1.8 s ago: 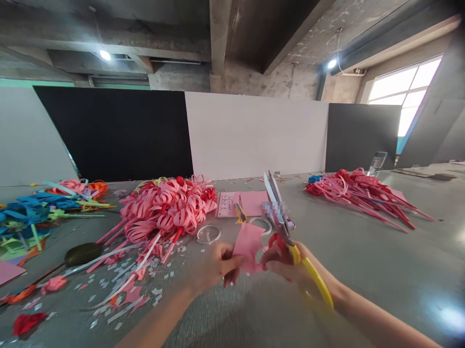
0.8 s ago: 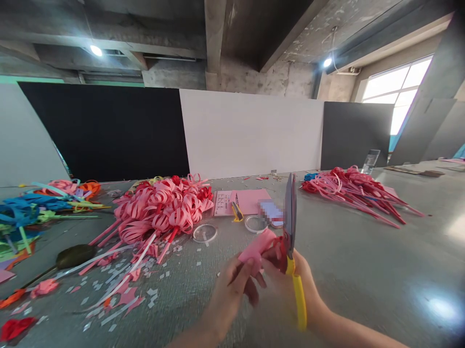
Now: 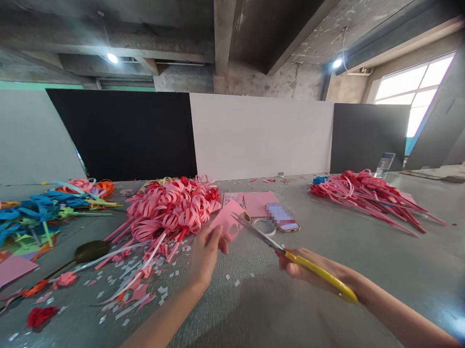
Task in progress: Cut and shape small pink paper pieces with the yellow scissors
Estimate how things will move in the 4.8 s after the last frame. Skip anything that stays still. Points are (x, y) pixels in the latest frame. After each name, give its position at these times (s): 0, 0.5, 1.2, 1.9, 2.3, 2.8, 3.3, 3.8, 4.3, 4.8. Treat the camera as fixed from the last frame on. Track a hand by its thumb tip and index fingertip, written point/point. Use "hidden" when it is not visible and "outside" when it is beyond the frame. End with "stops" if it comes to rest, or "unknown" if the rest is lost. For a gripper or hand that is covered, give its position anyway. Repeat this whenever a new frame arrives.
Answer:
large scissors with yellow and red handles: (294, 260) (290, 258) (290, 258) (288, 260) (289, 261) (289, 264) (289, 266) (289, 267) (287, 267) (299, 243)
pink paper sheet with cut-outs: (230, 220) (232, 221) (246, 225) (251, 231) (251, 233) (251, 238) (249, 242) (247, 245) (246, 245) (236, 234)
small round pink paper pieces: hidden hidden (234, 235) (238, 240) (238, 241) (236, 243) (235, 245) (234, 247) (233, 247) hidden
left hand: (223, 228)/(227, 240) (225, 229)/(228, 240) (237, 234)/(240, 246) (241, 239)/(242, 255) (239, 241)/(238, 254) (239, 244)/(234, 253) (235, 245)/(234, 249) (234, 247)/(227, 250) (233, 248)/(231, 250) (231, 237)/(223, 248)

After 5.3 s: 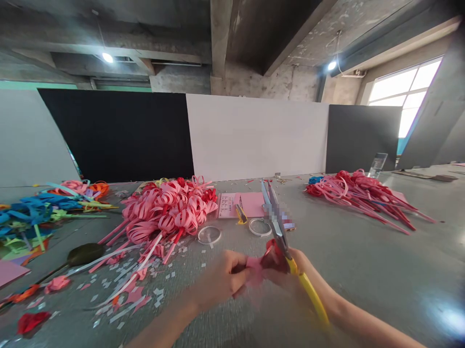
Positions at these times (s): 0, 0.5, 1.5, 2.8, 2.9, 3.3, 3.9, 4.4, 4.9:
large scissors with yellow and red handles: (288, 256) (296, 254) (298, 259) (290, 267) (288, 267) (283, 266) (279, 268) stops
pink paper sheet with cut-outs: (254, 270) (259, 261) (257, 261) (227, 232) (231, 234) (236, 235) (240, 237) (241, 237) (238, 240)
small round pink paper pieces: hidden hidden hidden (221, 229) (222, 231) (229, 236) stops
left hand: (253, 271)/(250, 287) (262, 260)/(269, 276) (260, 263)/(260, 278) (222, 231)/(224, 243) (224, 232)/(227, 244) (232, 236)/(235, 249) (230, 235)/(233, 249) (229, 234)/(232, 247) (229, 233)/(230, 247)
right hand: (266, 274)/(275, 272) (266, 262)/(280, 269) (267, 264)/(272, 274) (280, 264)/(306, 296) (278, 265)/(304, 297) (274, 263)/(297, 300) (269, 270)/(291, 298) (271, 271)/(294, 297) (269, 269)/(296, 302)

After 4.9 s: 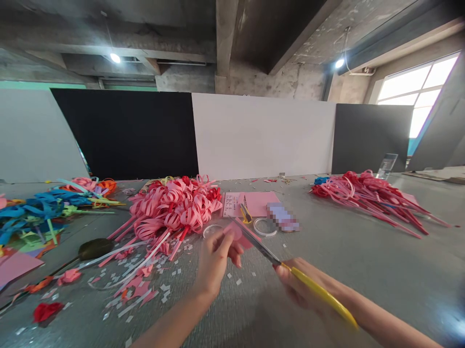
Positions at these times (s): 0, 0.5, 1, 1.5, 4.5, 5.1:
pink paper sheet with cut-outs: (244, 239) (245, 240) (242, 246) (238, 250) (165, 335) (182, 307)
small round pink paper pieces: (232, 232) (233, 232) (232, 235) (232, 240) (203, 222) (183, 206)
left hand: (236, 232)/(237, 245) (235, 230)/(234, 244) (235, 232)/(232, 243) (234, 240)/(231, 249) (203, 222)/(204, 230) (189, 207)/(188, 216)
right hand: (276, 268)/(303, 302) (279, 265)/(307, 297) (280, 266)/(310, 292) (285, 267)/(320, 294) outside/(186, 336) unknown

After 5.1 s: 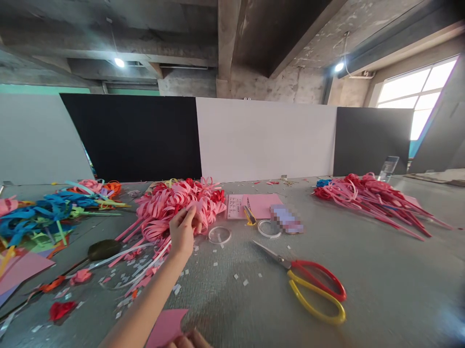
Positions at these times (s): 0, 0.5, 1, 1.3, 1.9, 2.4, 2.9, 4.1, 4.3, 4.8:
pink paper sheet with cut-outs: (193, 307) (205, 286) (227, 250) (226, 244) (232, 243) (240, 242) stops
small round pink paper pieces: (193, 208) (215, 225) (215, 241) (217, 239) (241, 240) (261, 264) stops
left hand: (198, 208)/(197, 217) (216, 225)/(218, 231) (220, 241)/(222, 248) (219, 239)/(222, 243) (242, 241)/(245, 248) (264, 263)/(267, 275) (263, 264)/(267, 274) (264, 263)/(269, 274) (264, 265)/(269, 275) (263, 266)/(263, 277)

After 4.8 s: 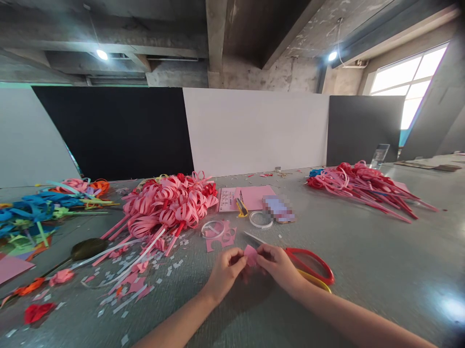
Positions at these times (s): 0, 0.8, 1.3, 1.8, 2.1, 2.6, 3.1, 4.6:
large scissors with yellow and red handles: (287, 255) (287, 255) (287, 255) (279, 256) (290, 233) (278, 243) (274, 259) (265, 272)
small round pink paper pieces: (251, 255) (249, 253) (244, 250) (230, 234) (229, 230) (233, 232) (229, 229) (229, 231)
left hand: (250, 256)/(250, 267) (253, 254)/(255, 268) (248, 247)/(247, 260) (235, 232)/(234, 246) (232, 228)/(232, 242) (235, 229)/(236, 245) (232, 227)/(233, 245) (232, 232)/(237, 248)
right hand: (255, 256)/(256, 263) (253, 253)/(256, 263) (261, 247)/(261, 252) (294, 272)/(293, 266) (285, 240)/(290, 236) (279, 258)/(276, 261) (282, 279)/(273, 276) (263, 297)/(264, 293)

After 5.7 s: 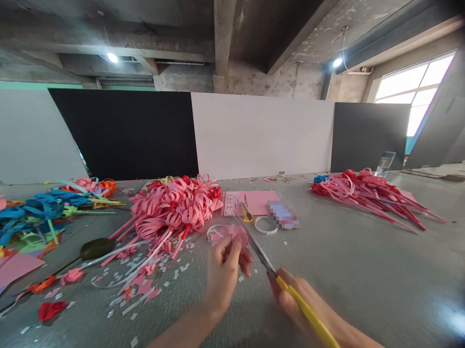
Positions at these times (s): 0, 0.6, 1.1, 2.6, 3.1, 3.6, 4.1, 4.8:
large scissors with yellow and red handles: (278, 279) (282, 278) (285, 272) (289, 274) (293, 275) (295, 278) (290, 263) (287, 260)
small round pink paper pieces: (240, 238) (239, 235) (239, 235) (235, 238) (234, 242) (232, 247) (235, 242) (261, 273)
left hand: (243, 236)/(245, 253) (244, 234)/(245, 253) (244, 233)/(241, 252) (240, 237)/(238, 247) (239, 244)/(236, 251) (234, 249)/(231, 257) (240, 242)/(236, 251) (265, 266)/(268, 279)
right hand: (278, 296)/(281, 305) (281, 293)/(284, 299) (283, 287)/(288, 293) (290, 287)/(298, 293) (296, 290)/(306, 292) (293, 295)/(309, 299) (282, 276)/(297, 281) (279, 264)/(288, 275)

